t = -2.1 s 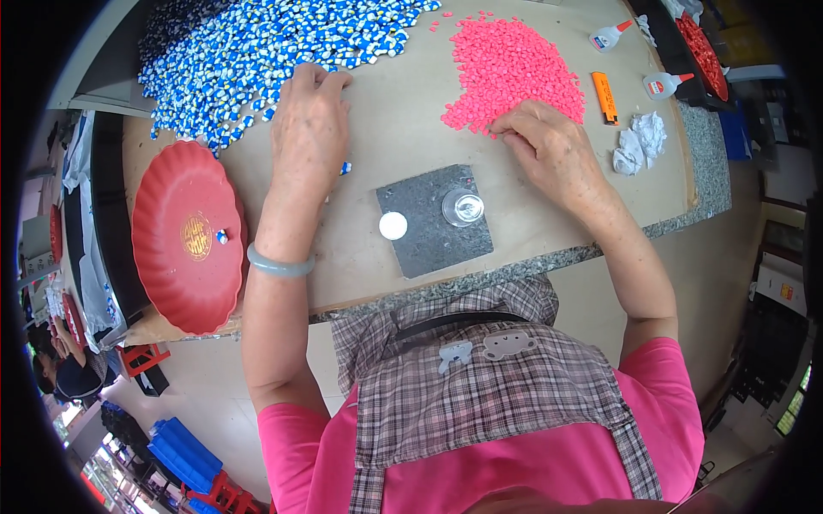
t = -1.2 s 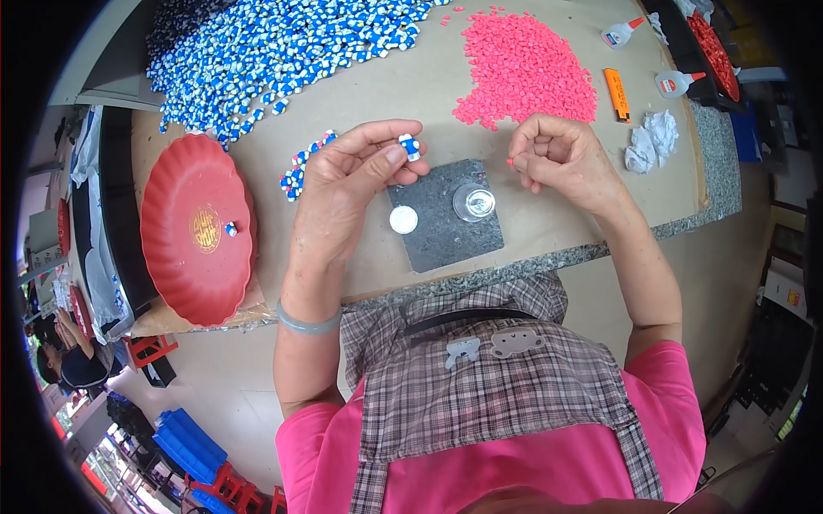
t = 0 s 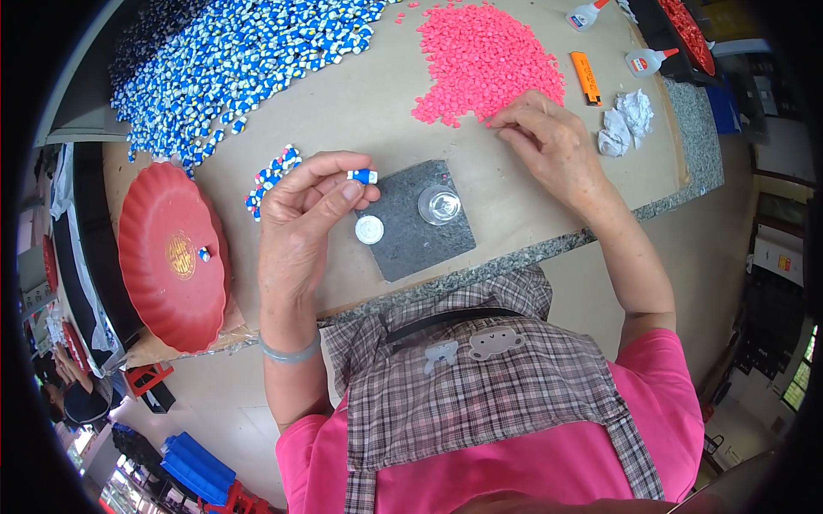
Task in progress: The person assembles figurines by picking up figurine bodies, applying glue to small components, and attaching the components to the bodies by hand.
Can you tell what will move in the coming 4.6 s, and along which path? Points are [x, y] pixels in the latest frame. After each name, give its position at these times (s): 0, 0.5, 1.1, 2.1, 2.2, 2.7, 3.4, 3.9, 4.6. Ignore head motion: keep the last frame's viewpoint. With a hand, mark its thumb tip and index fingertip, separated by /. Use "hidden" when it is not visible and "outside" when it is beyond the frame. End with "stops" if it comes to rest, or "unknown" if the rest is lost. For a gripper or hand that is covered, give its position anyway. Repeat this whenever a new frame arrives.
blue and white figurine body: [363, 176] [364, 183] [356, 182] [374, 194] [378, 198] [404, 204] [417, 211] [432, 199] [438, 207]
small pink component: [486, 123] [483, 140] [480, 161] [465, 198] [462, 202] [463, 200] [467, 198] [459, 200] hidden
left hand: [356, 188]/[360, 157] [356, 194]/[360, 163] [349, 194]/[354, 162] [368, 206]/[373, 177] [373, 209]/[377, 180] [397, 217]/[398, 186] [414, 219]/[418, 194] [426, 213]/[428, 183] [435, 215]/[432, 193]
right hand: [507, 130]/[505, 122] [495, 126]/[494, 121] [488, 157]/[477, 156] [468, 195]/[485, 170] [465, 200]/[485, 174] [464, 197]/[491, 172] [473, 192]/[504, 167] [467, 194]/[498, 170] [451, 200]/[475, 182]

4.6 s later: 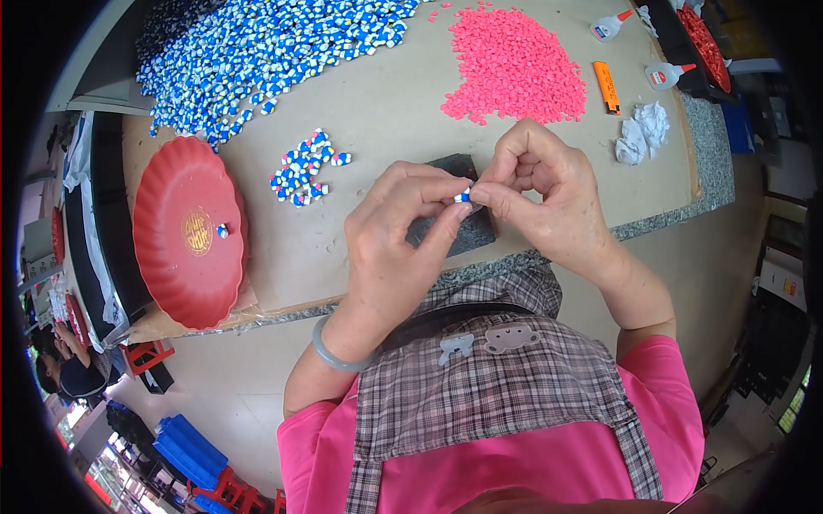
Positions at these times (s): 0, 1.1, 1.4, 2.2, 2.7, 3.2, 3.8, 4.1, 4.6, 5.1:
blue and white figurine body: hidden hidden hidden [402, 145] [409, 163] [406, 172] [437, 188] [456, 195] [467, 204] [317, 195]
small pink component: hidden hidden hidden [503, 166] [497, 178] [490, 194] [485, 199] [473, 200] [390, 196] [327, 196]
left hand: [460, 205]/[459, 182] [357, 68]/[361, 50] [385, 37]/[395, 26] [385, 146]/[398, 124] [396, 169]/[408, 145] [396, 179]/[400, 150] [430, 199]/[429, 168] [450, 208]/[449, 180] [461, 210]/[461, 192] [317, 199]/[315, 183]
right hand: [476, 191]/[501, 175] [501, 129]/[503, 123] [509, 142]/[507, 141] [509, 162]/[492, 151] [502, 170]/[499, 166] [492, 191]/[506, 168] [489, 189]/[516, 168] [480, 192]/[509, 170] [480, 194]/[508, 175] [497, 126]/[498, 120]

